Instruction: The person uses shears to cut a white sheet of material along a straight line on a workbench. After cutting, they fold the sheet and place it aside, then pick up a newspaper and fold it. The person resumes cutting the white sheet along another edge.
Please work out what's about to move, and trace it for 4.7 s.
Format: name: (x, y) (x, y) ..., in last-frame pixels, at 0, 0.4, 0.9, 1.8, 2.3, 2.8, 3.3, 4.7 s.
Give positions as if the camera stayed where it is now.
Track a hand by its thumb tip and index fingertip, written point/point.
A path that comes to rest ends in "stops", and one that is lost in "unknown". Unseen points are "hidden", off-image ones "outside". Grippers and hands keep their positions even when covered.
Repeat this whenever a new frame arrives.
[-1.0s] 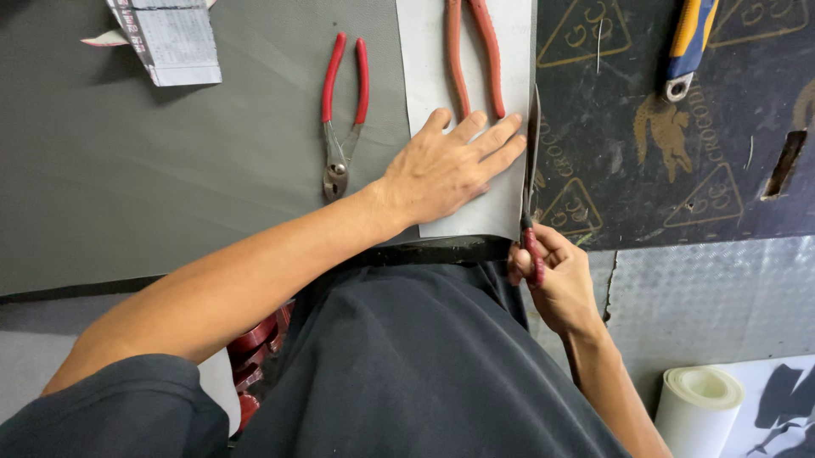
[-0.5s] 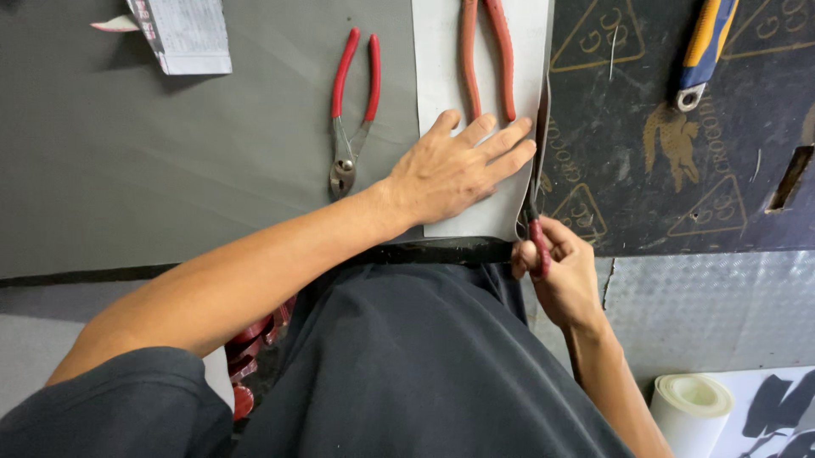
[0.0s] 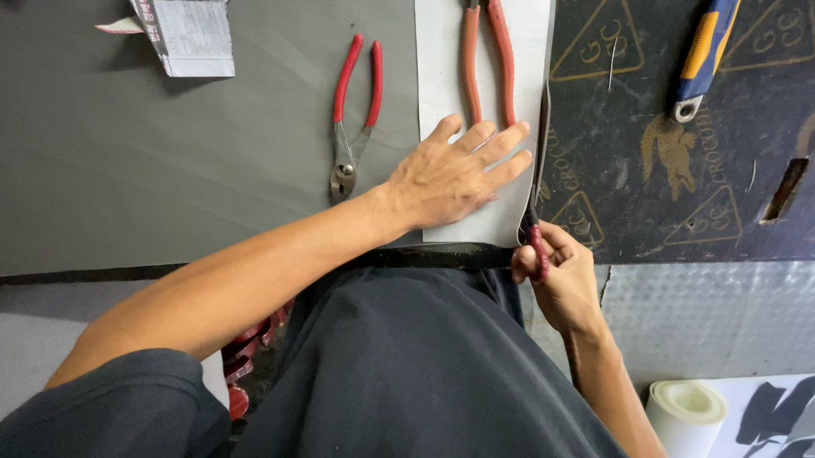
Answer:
red-handled shears: (534, 202) (537, 191) (538, 179) (533, 171) (534, 151) (538, 134) (540, 109) (546, 88)
left hand: (498, 190)/(526, 152) (514, 105)/(530, 46) (509, 103)/(530, 35) (507, 102)/(528, 29) (505, 103)/(532, 21) (508, 104)/(534, 19) (509, 104)/(536, 16) outside
right hand: (523, 249)/(519, 227) (524, 234)/(520, 214) (526, 225)/(520, 208) (520, 215)/(517, 197) (521, 198)/(516, 182) (524, 179)/(520, 163) (527, 157)/(522, 143) (532, 140)/(528, 127)

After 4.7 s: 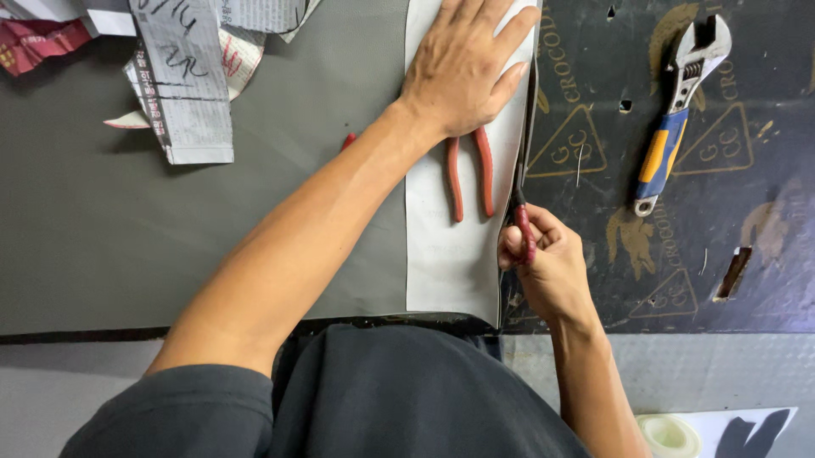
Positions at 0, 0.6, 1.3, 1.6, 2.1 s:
red-handled shears: (520, 181) (524, 168) (523, 151) (523, 148) (526, 138)
right hand: (507, 228)/(504, 210) (513, 217)/(509, 198) (514, 202)/(509, 183) (518, 196)/(513, 179) (519, 187)/(512, 171)

